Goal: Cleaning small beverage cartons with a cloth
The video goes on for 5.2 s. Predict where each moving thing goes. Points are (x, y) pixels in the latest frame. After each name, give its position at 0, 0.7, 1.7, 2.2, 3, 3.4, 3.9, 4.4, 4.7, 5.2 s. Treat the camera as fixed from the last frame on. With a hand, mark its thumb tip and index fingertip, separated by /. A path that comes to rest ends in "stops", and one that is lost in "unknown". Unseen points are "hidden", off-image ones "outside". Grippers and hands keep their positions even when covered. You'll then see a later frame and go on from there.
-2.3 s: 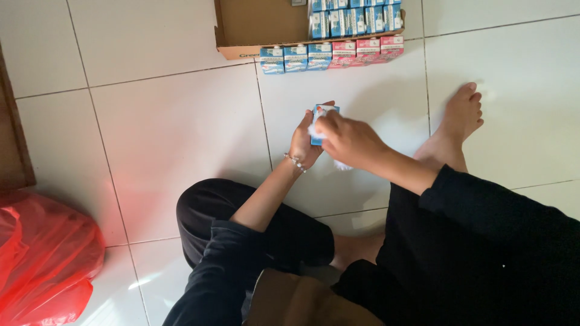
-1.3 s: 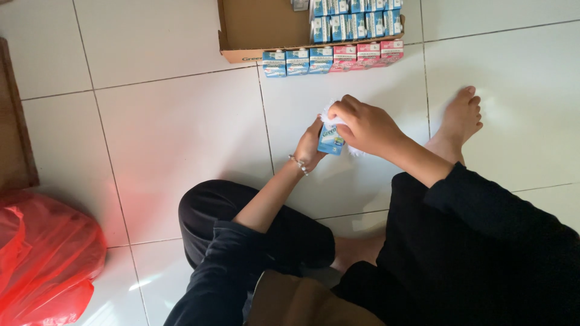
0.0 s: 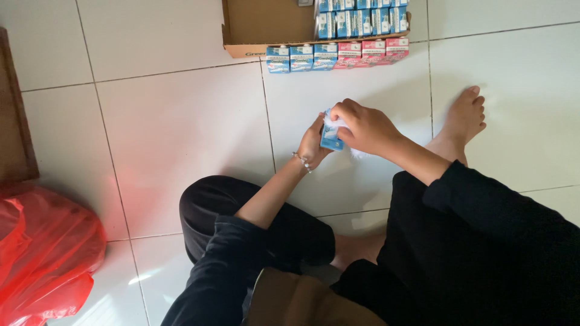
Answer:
small blue milk carton: (333, 130) (334, 134) (336, 128) (330, 121) (327, 126) (329, 127) (327, 129) (329, 129) (327, 123) (327, 121)
white cleaning cloth: (340, 125) (337, 125) (324, 111) (332, 135) (339, 137) (337, 145) (342, 136) (342, 128) (331, 140) (336, 147)
left hand: (319, 114)/(336, 121) (323, 114)/(337, 121) (336, 120)/(338, 111) (306, 109)/(325, 104) (314, 117)/(327, 105) (310, 118)/(326, 105) (308, 118)/(324, 108) (313, 117)/(329, 108) (305, 115)/(322, 105) (304, 110)/(320, 100)
right hand: (342, 130)/(338, 120) (341, 130)/(336, 119) (334, 114)/(329, 108) (329, 136)/(329, 130) (330, 134)/(333, 131) (326, 141)/(331, 142) (332, 133)/(338, 132) (336, 127)/(341, 124) (325, 141)/(331, 138) (327, 146)/(332, 140)

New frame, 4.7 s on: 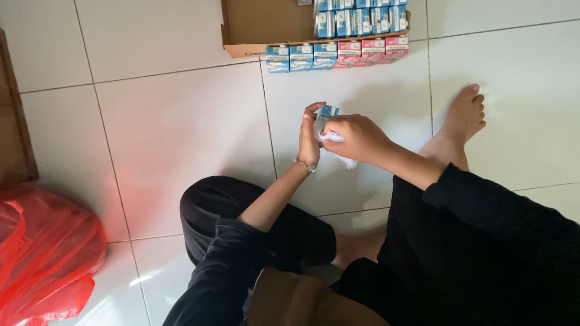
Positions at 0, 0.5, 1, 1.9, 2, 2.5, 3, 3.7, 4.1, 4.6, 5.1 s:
white cleaning cloth: (332, 139) (336, 146) (362, 132) (344, 102) (333, 109) (348, 102) (337, 123) (340, 130) (334, 143) (338, 128) (348, 108)
left hand: (305, 114)/(322, 105) (304, 110)/(320, 99) (317, 107)/(319, 92) (323, 106)/(335, 98) (323, 105)/(335, 97) (322, 106)/(335, 97) (316, 101)/(330, 89) (322, 107)/(334, 93) (322, 107)/(335, 94) (326, 110)/(339, 97) (324, 109)/(334, 97)
right hand: (326, 141)/(331, 137) (327, 145)/(332, 139) (360, 129)/(355, 122) (347, 109)/(345, 98) (338, 120)/(334, 109) (354, 109)/(350, 97) (340, 128)/(333, 115) (346, 131)/(339, 122) (336, 145)/(331, 139) (342, 133)/(337, 124) (353, 112)/(348, 100)

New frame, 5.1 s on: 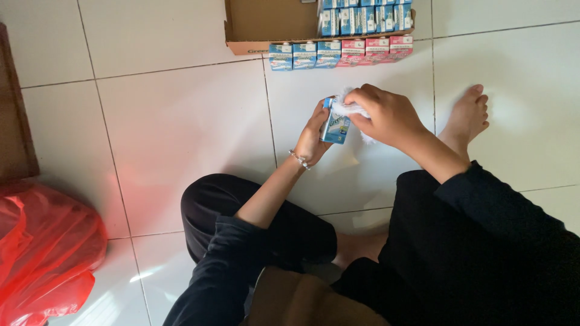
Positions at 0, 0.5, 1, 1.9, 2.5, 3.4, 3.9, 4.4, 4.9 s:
small blue milk carton: (335, 122) (331, 119) (326, 120) (314, 155) (310, 154) (318, 138) (332, 158) (329, 143) (341, 148)
white cleaning cloth: (349, 109) (342, 95) (342, 117) (450, 129) (390, 290) (365, 205) (319, 159) (338, 145) (316, 157)
left hand: (325, 109)/(335, 98) (317, 101)/(330, 94) (317, 105)/(329, 97) (302, 139)/(318, 146) (299, 135)/(315, 143) (304, 115)/(324, 120) (335, 124)/(355, 146) (325, 116)/(358, 129) (337, 124)/(354, 142)
right hand: (354, 113)/(349, 101) (349, 104)/(324, 94) (352, 126)/(320, 114) (463, 139)/(448, 118) (402, 276)/(376, 256) (377, 183)/(362, 197) (334, 176)/(321, 168) (315, 195)/(327, 164) (329, 180)/(324, 179)

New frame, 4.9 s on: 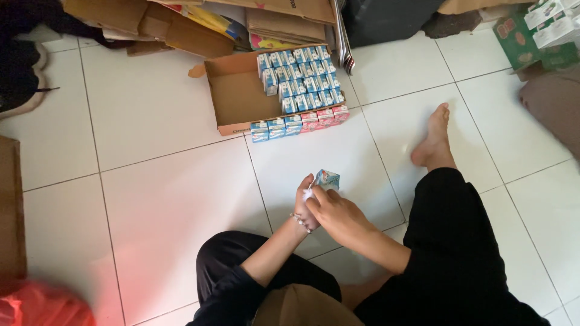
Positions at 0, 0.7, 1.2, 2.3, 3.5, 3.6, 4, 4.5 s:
white cleaning cloth: (310, 193) (325, 189) (312, 184) (306, 191) (348, 159) (347, 161) (351, 152) (349, 159)
left hand: (318, 168)/(332, 178) (312, 172)/(330, 175) (309, 168)/(326, 172) (309, 170)/(324, 176) (314, 168)/(327, 175) (314, 168)/(328, 173) (316, 170)/(323, 164) (314, 176)/(326, 159)
right hand: (323, 208)/(319, 206) (349, 182)/(336, 183) (328, 204)/(307, 167) (315, 246)/(315, 212) (355, 158)/(350, 146) (356, 153)/(348, 147) (362, 155)/(351, 131) (356, 153)/(349, 144)

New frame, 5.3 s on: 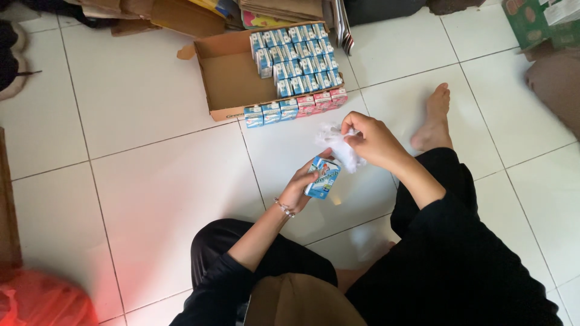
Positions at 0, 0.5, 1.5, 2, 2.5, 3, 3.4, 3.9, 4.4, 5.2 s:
small blue milk carton: (323, 177) (316, 176) (317, 178) (315, 175) (308, 170) (308, 166) (308, 167) (305, 165) (315, 174) (312, 180)
white cleaning cloth: (341, 147) (338, 146) (340, 153) (328, 144) (336, 147) (320, 134) (307, 148) (304, 165) (313, 158) (306, 167)
left hand: (319, 173)/(329, 150) (309, 173)/(323, 149) (308, 177)/(327, 152) (312, 178)/(323, 147) (296, 166)/(315, 143) (295, 153)/(318, 157) (296, 153)/(314, 159) (291, 145)/(315, 151) (303, 158)/(319, 165) (305, 164)/(322, 169)
right hand: (349, 140)/(344, 133) (352, 143)/(343, 121) (342, 136)/(339, 119) (334, 152)/(331, 137) (340, 157)/(331, 142) (319, 149)/(322, 125) (316, 147)/(311, 139) (306, 174)/(308, 165) (315, 161)/(320, 155) (309, 172)/(316, 167)

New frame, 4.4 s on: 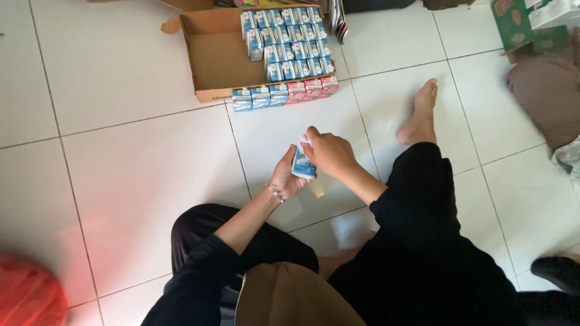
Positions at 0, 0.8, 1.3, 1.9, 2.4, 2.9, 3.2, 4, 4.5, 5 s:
small blue milk carton: (304, 160) (302, 167) (299, 164) (291, 151) (301, 141) (296, 148) (292, 142) (303, 156) (304, 158) (300, 161)
white cleaning cloth: (304, 144) (296, 153) (297, 151) (289, 137) (309, 164) (309, 130) (291, 155) (303, 158) (312, 161) (300, 161)
left hand: (294, 144)/(310, 152) (295, 150)/(312, 156) (300, 146)/(316, 151) (288, 131)/(302, 129) (293, 125)/(306, 121) (291, 129)/(305, 136) (282, 126)/(296, 126) (299, 136)/(310, 147) (300, 176)/(304, 141) (296, 180)/(297, 146)
right hand: (306, 147)/(312, 141) (299, 158)/(306, 153) (297, 150)/(304, 151) (286, 138)/(293, 140) (304, 160)/(310, 162) (303, 124)/(309, 129) (283, 150)/(292, 158) (300, 163)/(307, 164) (312, 163)/(315, 161) (300, 161)/(299, 159)

